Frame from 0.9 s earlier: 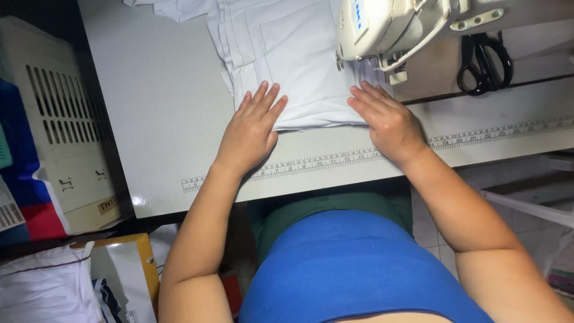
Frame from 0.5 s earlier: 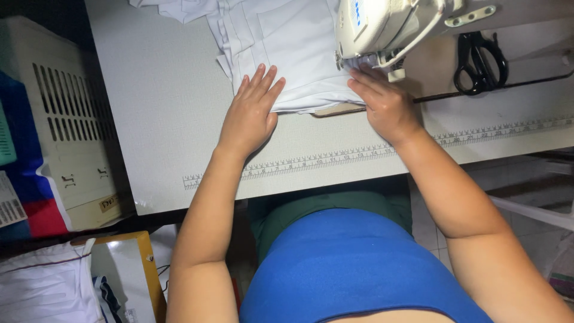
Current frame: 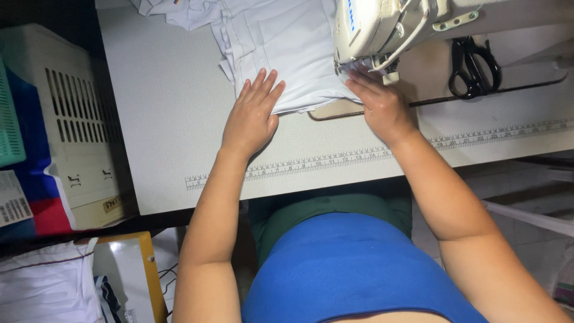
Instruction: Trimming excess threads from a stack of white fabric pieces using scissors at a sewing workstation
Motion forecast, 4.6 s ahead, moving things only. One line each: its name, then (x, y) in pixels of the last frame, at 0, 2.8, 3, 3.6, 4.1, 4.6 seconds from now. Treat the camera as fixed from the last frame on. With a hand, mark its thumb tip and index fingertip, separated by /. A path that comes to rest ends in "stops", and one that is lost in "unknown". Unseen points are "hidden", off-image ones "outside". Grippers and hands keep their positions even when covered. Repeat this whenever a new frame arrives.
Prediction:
right hand: (360, 87)/(345, 83) outside/(552, 92) (539, 123)/(514, 109) (354, 102)/(348, 90) (357, 102)/(347, 98) (383, 105)/(376, 104)

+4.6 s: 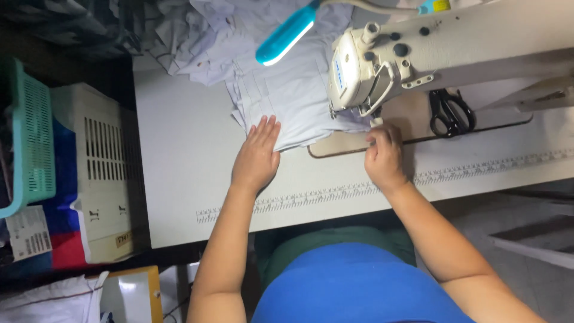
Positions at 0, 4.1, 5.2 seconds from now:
stack of white fabric pieces: (291, 94) (290, 93) (308, 145)
left hand: (276, 149)/(280, 124) (278, 148)/(289, 125) (312, 146)/(304, 117)
right hand: (375, 141)/(369, 140) (457, 156)/(441, 147) (357, 165)/(345, 146)

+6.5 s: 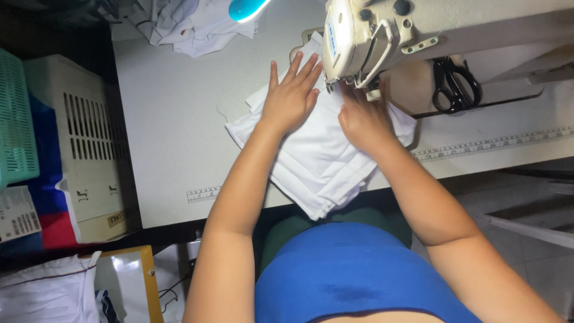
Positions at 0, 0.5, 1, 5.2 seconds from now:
stack of white fabric pieces: (318, 135) (308, 140) (304, 140) (272, 135)
left hand: (317, 90)/(321, 63) (314, 96)/(324, 72) (320, 106)/(316, 77) (339, 119)/(322, 71)
right hand: (344, 110)/(340, 79) (333, 125)/(344, 92) (327, 132)/(342, 99) unknown

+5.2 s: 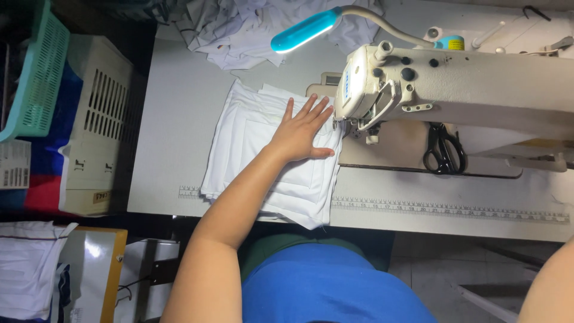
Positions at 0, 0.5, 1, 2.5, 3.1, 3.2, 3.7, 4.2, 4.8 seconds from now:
stack of white fabric pieces: (274, 153) (269, 160) (232, 154) (202, 131) (200, 128) (200, 126) (201, 128) (216, 127) (216, 127)
black-handled scissors: (443, 145) (443, 145) (443, 145) (354, 225) (318, 184) (315, 178) (317, 181) (423, 206) (427, 192)
left hand: (337, 154)/(332, 109) (330, 164)/(320, 112) (283, 181)/(297, 128) (257, 136)/(264, 132) (252, 131)/(256, 130) (252, 131)/(257, 130) (251, 130)/(255, 127) (332, 132)/(325, 125) (318, 143)/(316, 144)

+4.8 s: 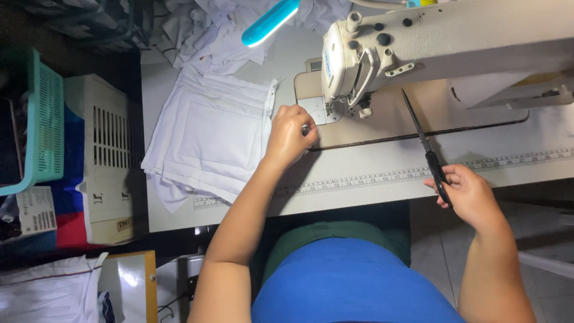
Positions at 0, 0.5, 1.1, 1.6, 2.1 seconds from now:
black-handled scissors: (429, 153) (437, 151) (435, 151) (432, 152) (440, 139)
left hand: (313, 128)/(311, 130) (325, 143)/(331, 133) (323, 140)/(326, 132) (324, 137)/(331, 120) (299, 110)/(299, 105)
right hand: (432, 184)/(437, 175) (438, 181)/(442, 172) (439, 181)/(441, 172) (438, 182)/(438, 173) (432, 168)/(446, 161)

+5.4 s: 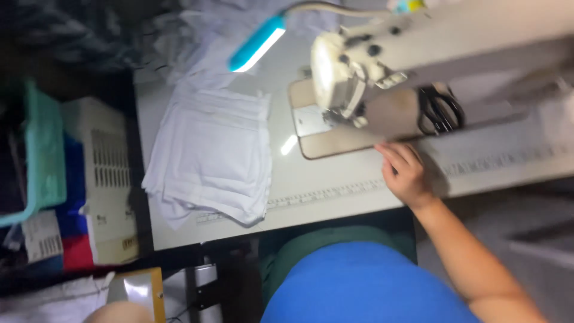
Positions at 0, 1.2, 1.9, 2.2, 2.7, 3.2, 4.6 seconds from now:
stack of white fabric pieces: (212, 154) (228, 187) (225, 203) (250, 210) (236, 204) (262, 216) (337, 170)
left hand: outside/(197, 284) (218, 183)/(190, 169) (231, 198)/(200, 185) (253, 205)/(234, 179) (188, 200)/(161, 188) (221, 214)/(212, 202) (325, 156)/(314, 128)
right hand: (385, 157)/(375, 148) (271, 183)/(268, 150) (282, 210)/(261, 190) (308, 217)/(298, 205) (294, 184)/(279, 172) (286, 190)/(280, 167) (339, 155)/(334, 128)

